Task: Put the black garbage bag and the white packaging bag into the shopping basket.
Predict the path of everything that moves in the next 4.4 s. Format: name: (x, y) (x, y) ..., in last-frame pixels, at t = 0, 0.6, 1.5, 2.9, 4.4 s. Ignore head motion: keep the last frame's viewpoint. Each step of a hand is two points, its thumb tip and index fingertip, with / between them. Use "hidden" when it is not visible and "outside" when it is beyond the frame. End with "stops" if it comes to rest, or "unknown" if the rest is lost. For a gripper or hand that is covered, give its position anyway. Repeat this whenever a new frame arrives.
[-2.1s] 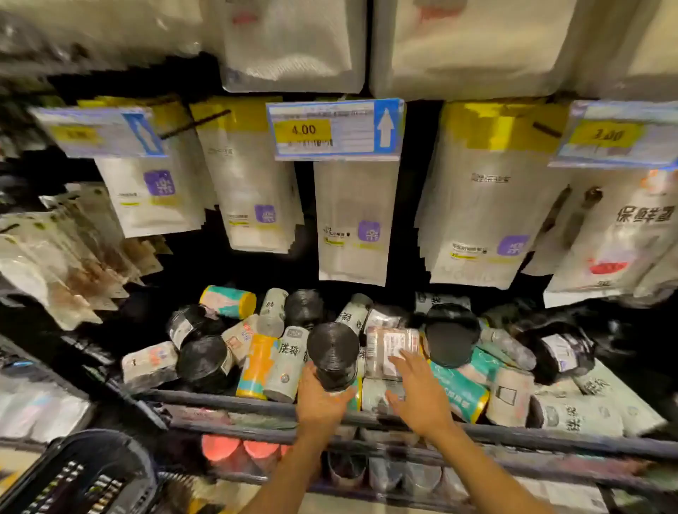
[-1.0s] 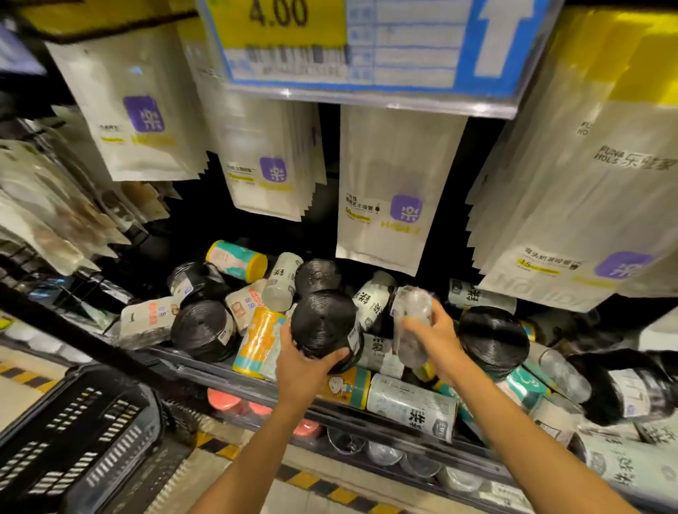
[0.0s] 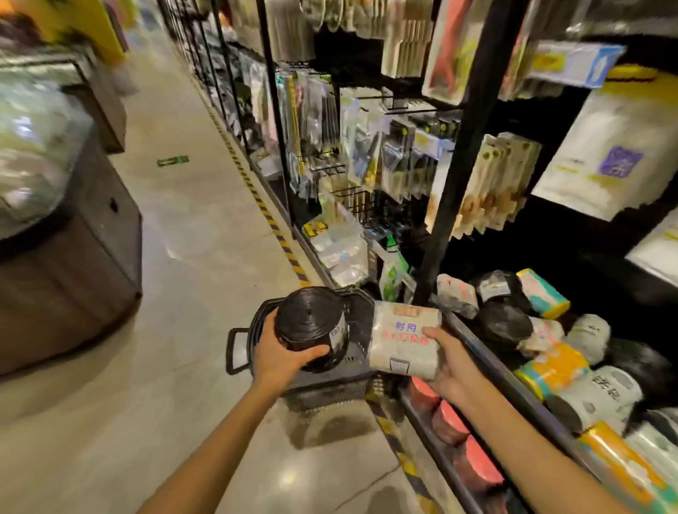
black garbage bag roll: (312, 326) (295, 289) (300, 358) (298, 367) (298, 367)
white printed bag package: (405, 339) (351, 296) (346, 374) (347, 381) (347, 381)
left hand: (329, 348)/(284, 307) (308, 306)/(277, 292) (311, 371)/(290, 363) (303, 355)/(295, 351) (462, 294)/(470, 282)
right hand: (418, 332)/(406, 325) (358, 288)/(357, 295) (350, 369)/(349, 372) (339, 353)/(344, 351) (486, 315)/(504, 314)

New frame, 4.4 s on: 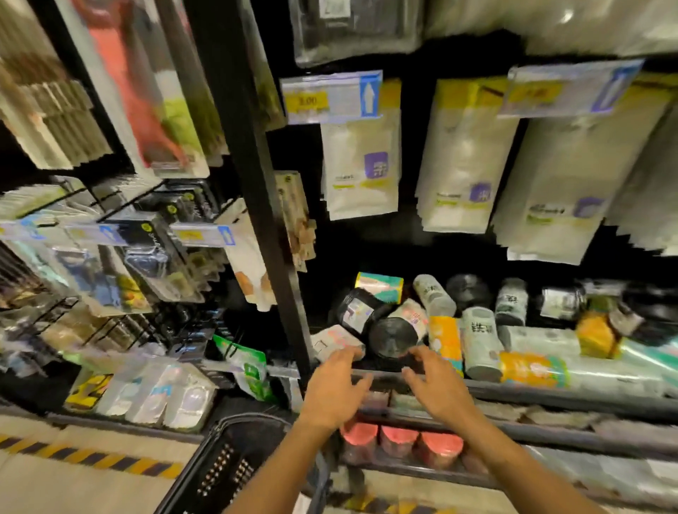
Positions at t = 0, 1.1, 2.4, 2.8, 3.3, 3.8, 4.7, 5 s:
black garbage bag roll: (393, 337) (392, 337) (361, 412) (267, 456) (252, 477) (280, 492) (281, 494) (275, 494)
white printed bag package: (336, 343) (347, 352) (293, 476) outside outside (248, 495) (267, 493) (262, 494)
left hand: (371, 370)/(361, 346) (356, 344)/(328, 348) (295, 488)/(280, 484) outside outside (250, 499)/(246, 504) (270, 499)/(258, 512) outside
right hand: (401, 365)/(407, 347) (379, 359)/(407, 326) (371, 447)/(354, 381) (277, 488)/(267, 418) (258, 503)/(257, 454) (289, 512)/(280, 471) (288, 513)/(282, 474) (284, 512)/(275, 471)

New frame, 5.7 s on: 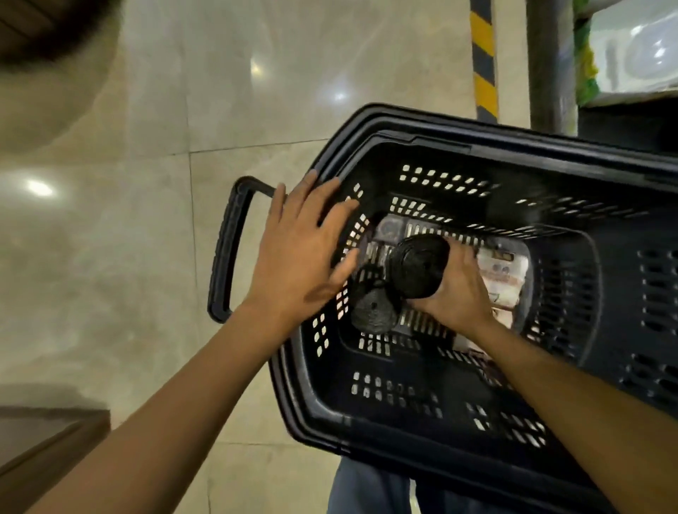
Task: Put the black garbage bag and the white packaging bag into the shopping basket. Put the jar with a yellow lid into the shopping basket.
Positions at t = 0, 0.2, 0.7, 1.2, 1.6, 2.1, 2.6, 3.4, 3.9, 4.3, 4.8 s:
black garbage bag roll: (416, 266) (393, 252) (372, 248) (379, 254) stops
left hand: (358, 247)/(348, 202) (349, 259)/(344, 209) (344, 251)/(334, 199) (343, 254)/(338, 203) (362, 254)/(355, 191) unknown
right hand: (405, 298)/(443, 234) (386, 281)/(417, 224) (361, 276)/(395, 224) (381, 258)/(399, 224) (450, 275)/(466, 239) unknown

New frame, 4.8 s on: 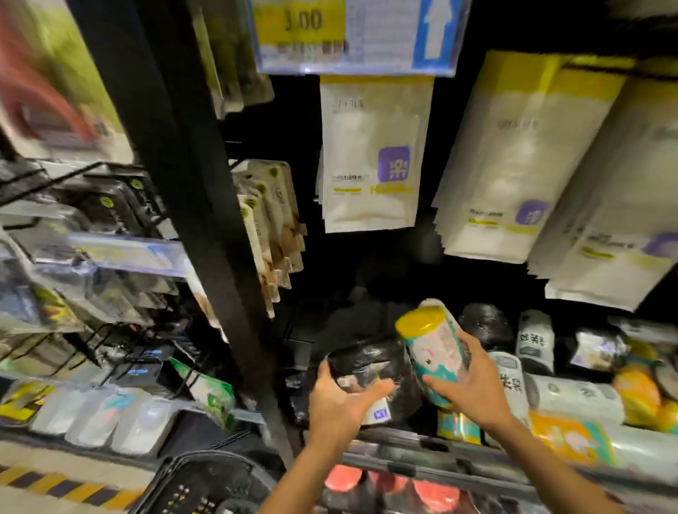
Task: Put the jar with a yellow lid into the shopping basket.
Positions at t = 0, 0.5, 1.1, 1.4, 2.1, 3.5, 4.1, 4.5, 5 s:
black garbage bag roll with label: (371, 382) (374, 507) outside outside outside outside outside hidden hidden
teal jar with yellow lid: (432, 352) (468, 456) outside outside outside outside outside outside outside
left hand: (393, 386)/(350, 360) outside/(330, 446) outside outside outside outside outside outside outside
right hand: (420, 383)/(447, 334) outside/(468, 419) outside outside outside outside outside/(204, 509) outside outside

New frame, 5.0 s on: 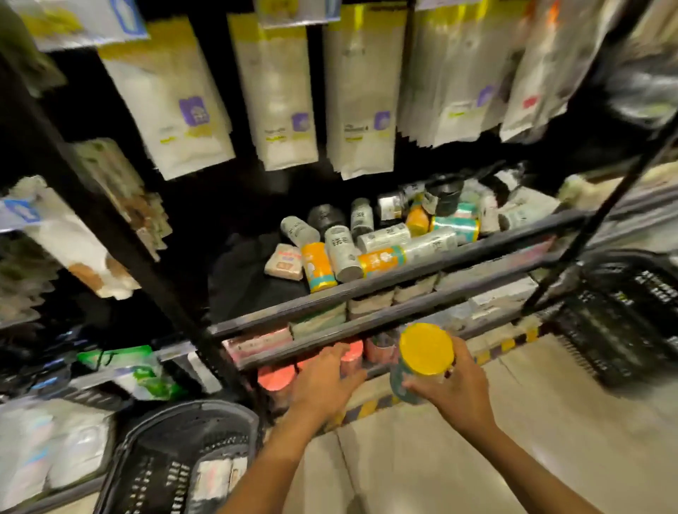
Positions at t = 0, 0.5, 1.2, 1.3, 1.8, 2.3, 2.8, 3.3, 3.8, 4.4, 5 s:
teal jar with yellow lid: (422, 361) outside outside outside outside outside (637, 357) (628, 361) (635, 363) stops
left hand: (365, 368)/(354, 346) (650, 363)/(621, 332) outside outside outside (648, 317)/(634, 317) (643, 318)/(633, 317) (643, 319)/(634, 316) (644, 317)/(639, 314) outside outside
right hand: (403, 383)/(429, 341) outside outside outside outside (667, 334)/outside (630, 359)/(657, 363) (622, 362)/(648, 366) (643, 342)/(658, 352) outside outside

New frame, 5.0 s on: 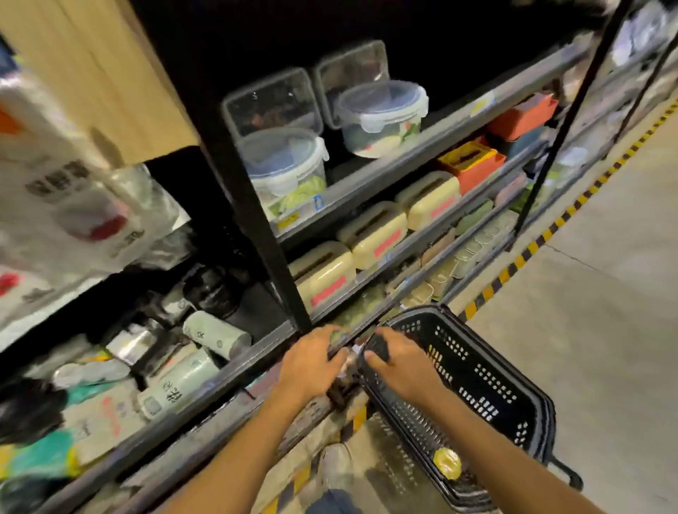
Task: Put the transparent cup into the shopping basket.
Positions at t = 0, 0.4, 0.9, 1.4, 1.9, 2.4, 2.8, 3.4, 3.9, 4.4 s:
pale green cylinder with dark end: (178, 384) (178, 384) (178, 384) (193, 371) (177, 355) (207, 359) (322, 367) (389, 337) (398, 375) (403, 390)
pale green cylinder with clear end: (216, 334) (216, 334) (216, 334) (216, 331) (224, 322) (261, 333) (378, 357) (434, 310) (434, 346) (431, 367)
left hand: (348, 343)/(341, 323) (205, 367)/(192, 348) (194, 373)/(183, 356) (205, 374)/(191, 347) (186, 363)/(162, 336) (222, 366)/(193, 341) (340, 387)/(319, 345) (405, 353)/(386, 325) (403, 389)/(395, 363) (402, 400)/(397, 374)
right hand: (365, 348)/(373, 324) (242, 361)/(246, 335) (220, 338)/(241, 319) (221, 353)/(240, 332) (223, 339)/(242, 315) (257, 347)/(272, 310) (365, 369)/(386, 331) (420, 318)/(439, 296) (426, 356)/(438, 338) (424, 376)/(436, 360)

